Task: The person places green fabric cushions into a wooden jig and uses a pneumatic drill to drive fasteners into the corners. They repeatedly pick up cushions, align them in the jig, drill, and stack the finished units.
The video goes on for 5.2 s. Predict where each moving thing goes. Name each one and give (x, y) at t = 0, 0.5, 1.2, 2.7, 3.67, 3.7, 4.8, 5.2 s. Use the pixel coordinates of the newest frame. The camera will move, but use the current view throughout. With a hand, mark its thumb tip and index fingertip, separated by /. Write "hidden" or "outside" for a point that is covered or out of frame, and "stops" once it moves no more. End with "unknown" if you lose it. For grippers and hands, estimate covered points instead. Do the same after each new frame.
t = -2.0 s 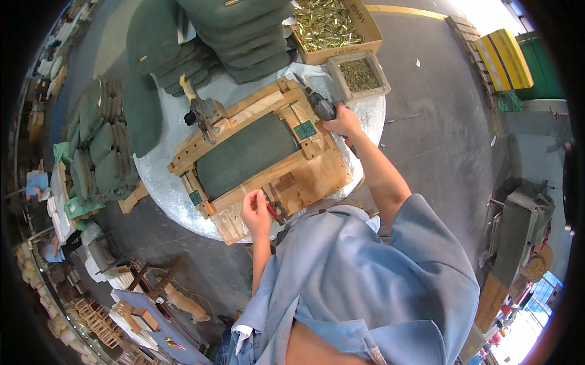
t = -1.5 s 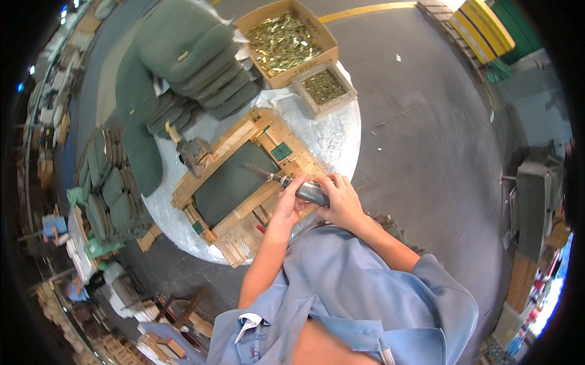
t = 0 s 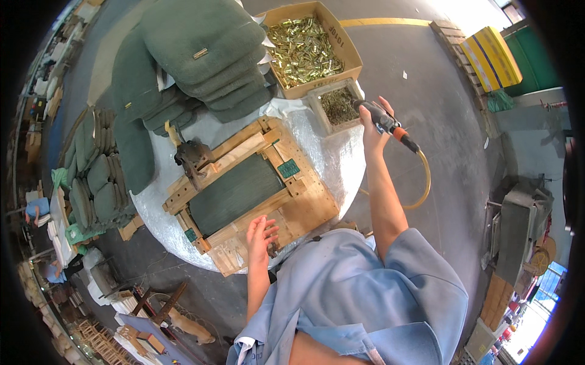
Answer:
grey pneumatic drill with orange collar: (381, 119) (382, 178) (387, 148) (356, 202) (371, 190) (370, 193) (352, 205) (346, 187)
left hand: (262, 218)/(266, 217) (268, 160)/(285, 163) (218, 200)/(233, 182) (250, 191)/(258, 191) (258, 203)/(262, 202) (256, 203)/(260, 202) (280, 234)/(283, 235) (285, 237)/(286, 235)
right hand: (362, 109)/(379, 99) (376, 179)/(385, 149) (365, 139)/(385, 124) (345, 204)/(351, 173) (362, 189)/(376, 162) (360, 194)/(372, 165) (344, 208)/(340, 182) (339, 184)/(333, 174)

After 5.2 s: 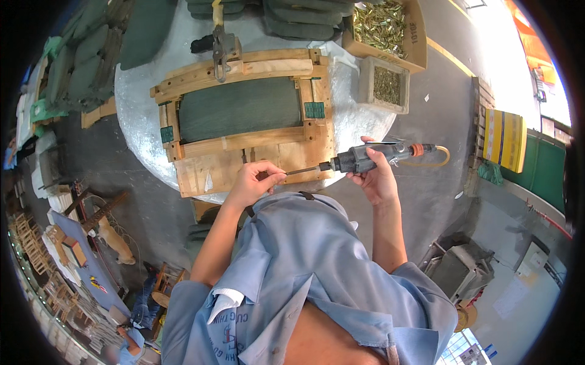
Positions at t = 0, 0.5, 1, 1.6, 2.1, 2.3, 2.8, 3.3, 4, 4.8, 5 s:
grey pneumatic drill with orange collar: (372, 156) (380, 118) (358, 101) (327, 83) (329, 63) (334, 76) (376, 169) (379, 184) (371, 179) stops
left hand: (283, 176)/(284, 175) (292, 101)/(294, 90) (286, 103)/(296, 88) (291, 107)/(298, 89) (292, 108)/(298, 91) (288, 103)/(290, 90) (269, 128)/(276, 118) (274, 130)/(281, 129) (265, 137)/(279, 133) stops
right hand: (370, 150)/(362, 138) (359, 108)/(384, 97) (331, 97)/(354, 79) (301, 85)/(317, 63) (302, 73)/(318, 54) (310, 80)/(326, 58) (361, 164)/(379, 140) (361, 179)/(382, 155) (356, 174)/(373, 153) stops

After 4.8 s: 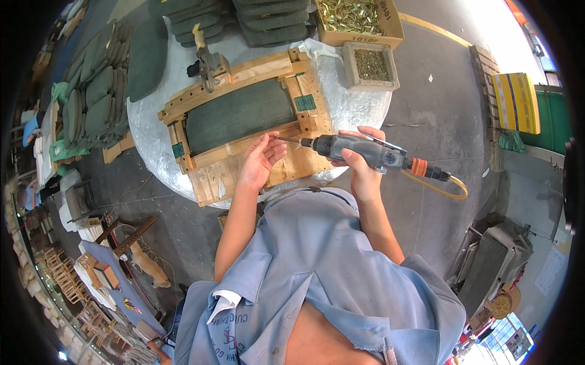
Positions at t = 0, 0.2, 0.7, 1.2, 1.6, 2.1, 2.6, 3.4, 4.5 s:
grey pneumatic drill with orange collar: (364, 152) (364, 153) (361, 159) (351, 166) (351, 150) (353, 144) (350, 126) (325, 75) (285, 195)
left hand: (263, 135)/(275, 134) (266, 137)/(273, 135) (268, 132)/(271, 130) (269, 118)/(272, 117) (265, 114)/(275, 116) (268, 111)/(274, 111) (273, 114)/(281, 117) (254, 103)/(264, 112) (228, 139)/(252, 139)
right hand: (344, 151)/(360, 128) (344, 151)/(360, 128) (334, 156)/(356, 133) (321, 165)/(352, 141) (323, 152)/(353, 127) (329, 145)/(355, 121) (323, 130)/(342, 104) (303, 82)/(315, 61) (262, 192)/(286, 172)

